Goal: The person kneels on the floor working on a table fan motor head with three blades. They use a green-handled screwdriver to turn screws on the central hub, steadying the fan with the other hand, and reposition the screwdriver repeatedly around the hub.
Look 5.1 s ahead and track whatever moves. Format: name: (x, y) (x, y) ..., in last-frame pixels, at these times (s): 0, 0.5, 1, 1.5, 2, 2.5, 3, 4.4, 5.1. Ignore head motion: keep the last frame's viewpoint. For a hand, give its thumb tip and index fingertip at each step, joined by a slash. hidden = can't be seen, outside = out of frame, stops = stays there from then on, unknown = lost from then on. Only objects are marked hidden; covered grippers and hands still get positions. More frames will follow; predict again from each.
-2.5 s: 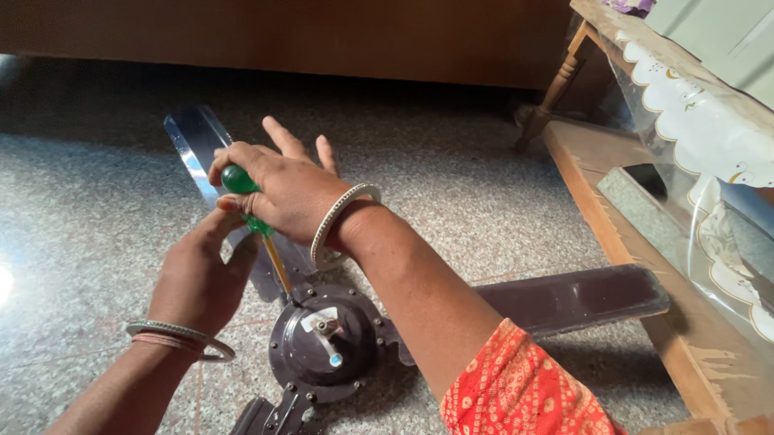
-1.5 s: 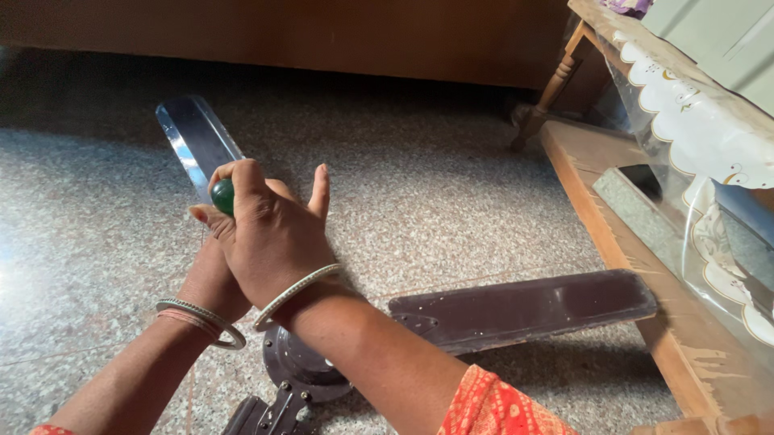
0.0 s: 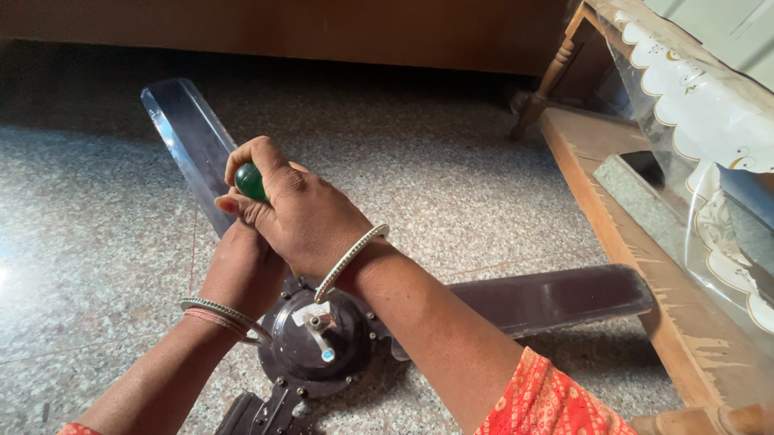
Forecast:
green-handled screwdriver: (266, 217) (273, 220) (279, 222) (277, 216) (280, 218) (282, 220) (273, 216) (253, 225) (258, 217)
left hand: (286, 233)/(284, 225) (288, 234)/(287, 230) (292, 243)/(294, 247) (299, 216)/(302, 235) (311, 227)/(303, 219) (310, 228)/(306, 223) (304, 229)/(302, 230) (289, 213)/(281, 213) (285, 215)/(283, 215)
right hand: (226, 198)/(230, 173) (232, 203)/(241, 178) (246, 206)/(248, 177) (234, 192)/(224, 168) (232, 183)/(255, 166) (228, 196)/(220, 180) (229, 185)/(244, 172) (200, 194)/(222, 173) (217, 188)/(224, 167)

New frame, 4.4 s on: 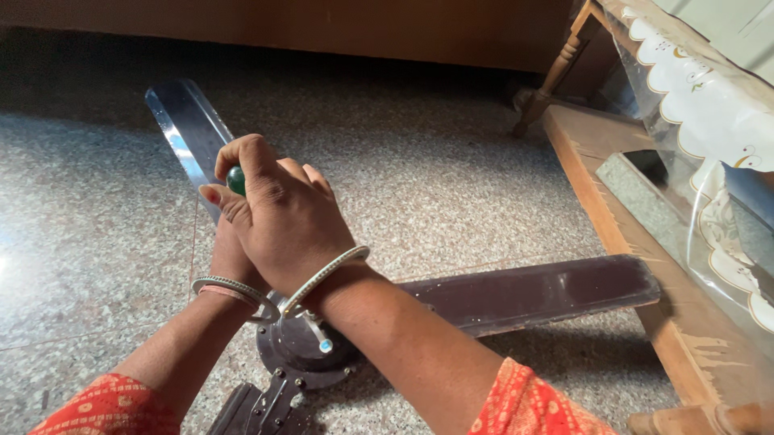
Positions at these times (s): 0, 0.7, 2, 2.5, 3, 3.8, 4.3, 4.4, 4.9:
green-handled screwdriver: (258, 219) (262, 211) (248, 223) (252, 220) (253, 219) (310, 207) (356, 224) (362, 225) (378, 234)
left hand: (293, 208)/(284, 208) (289, 210)/(287, 209) (278, 211)/(274, 207) (283, 210)/(278, 203) (289, 208)/(282, 197) (328, 217)/(328, 211) (373, 235)/(359, 194) (379, 236)/(369, 193) (387, 248)/(372, 230)
right hand: (206, 186)/(229, 165) (224, 181)/(231, 160) (201, 200)/(207, 178) (206, 194)/(215, 174) (207, 190)/(220, 167) (273, 173)/(282, 159) (332, 173)/(344, 160) (343, 174)/(354, 159) (352, 181)/(361, 180)

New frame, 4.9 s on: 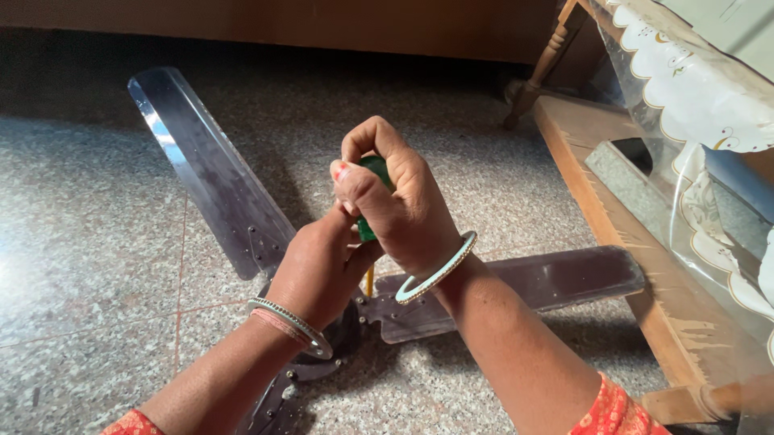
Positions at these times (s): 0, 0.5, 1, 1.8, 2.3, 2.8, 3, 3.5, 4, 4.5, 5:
right hand: (341, 174)/(351, 173) (351, 166)/(352, 186) (348, 170)/(349, 190) (344, 171)/(344, 196) (344, 173)/(344, 196) (343, 176)/(346, 199) (341, 176)/(346, 202) stops

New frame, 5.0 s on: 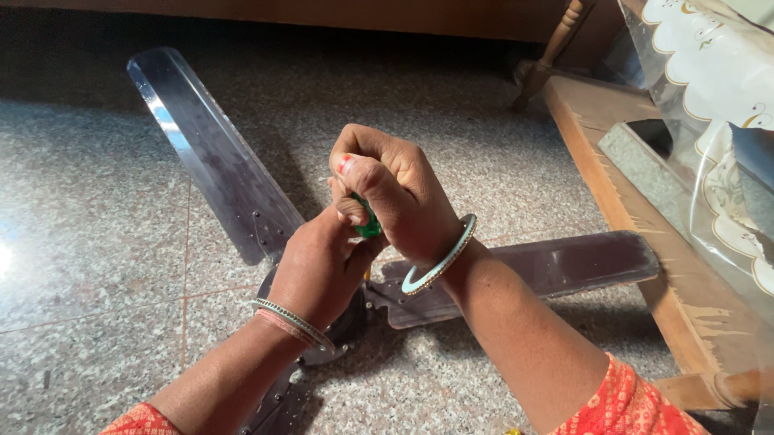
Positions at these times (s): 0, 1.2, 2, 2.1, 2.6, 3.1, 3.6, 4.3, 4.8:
green-handled screwdriver: (370, 227) (377, 235) (365, 237) (365, 236) (374, 235) (378, 227) (379, 234) (372, 244) (383, 236)
left hand: (379, 239)/(370, 226) (389, 252)/(379, 237) (386, 228)/(384, 229) (387, 227)/(387, 223) (402, 218)/(399, 203) (394, 229)/(394, 220) (403, 239)/(400, 227) (398, 250)/(397, 238) (396, 251)/(391, 247)
right hand: (348, 161)/(353, 190) (355, 176)/(358, 211) (346, 174)/(346, 210) (346, 171)/(348, 207) (364, 173)/(361, 200) (325, 208)/(349, 219) (331, 192)/(360, 224) (322, 193)/(356, 231) (332, 191)/(363, 224)

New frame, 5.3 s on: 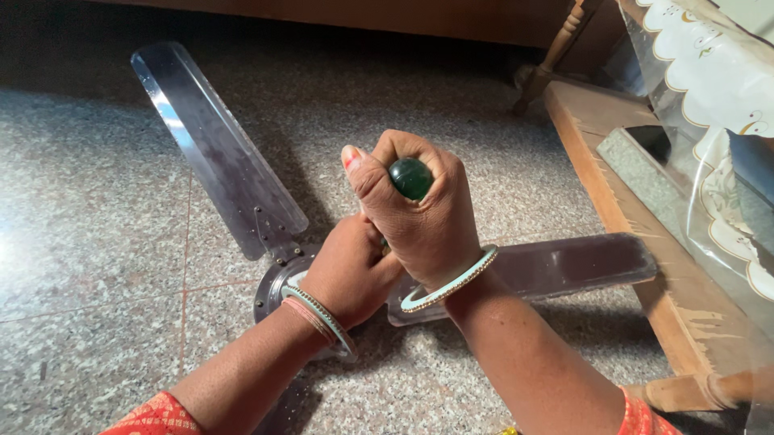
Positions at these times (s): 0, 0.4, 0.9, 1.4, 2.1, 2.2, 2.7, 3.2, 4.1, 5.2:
green-handled screwdriver: (395, 224) (393, 228) (391, 233) (389, 234) (386, 234) stops
right hand: (346, 158)/(374, 200) (341, 166)/(378, 202) (340, 175)/(376, 207) (339, 180)/(375, 209) (333, 185)/(370, 208) (333, 185)/(370, 208) (325, 187)/(366, 214) stops

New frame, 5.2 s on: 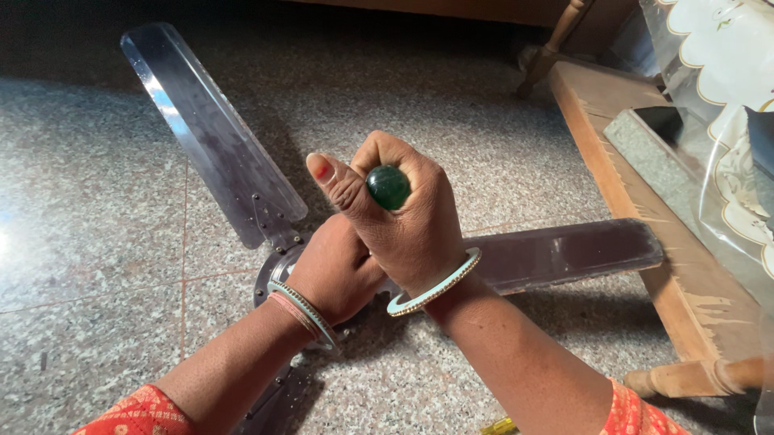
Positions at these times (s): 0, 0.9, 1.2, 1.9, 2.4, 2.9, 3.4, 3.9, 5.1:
green-handled screwdriver: (380, 225) (378, 226) (378, 226) (376, 227) (381, 228) (368, 236) (369, 237) (376, 241) (384, 245)
right hand: (316, 175)/(362, 200) (314, 180)/(360, 204) (317, 177)/(360, 203) (313, 187)/(357, 204) (323, 181)/(359, 210) (304, 182)/(344, 223) (296, 224)/(339, 241) (306, 233)/(347, 235) (335, 187)/(362, 234)

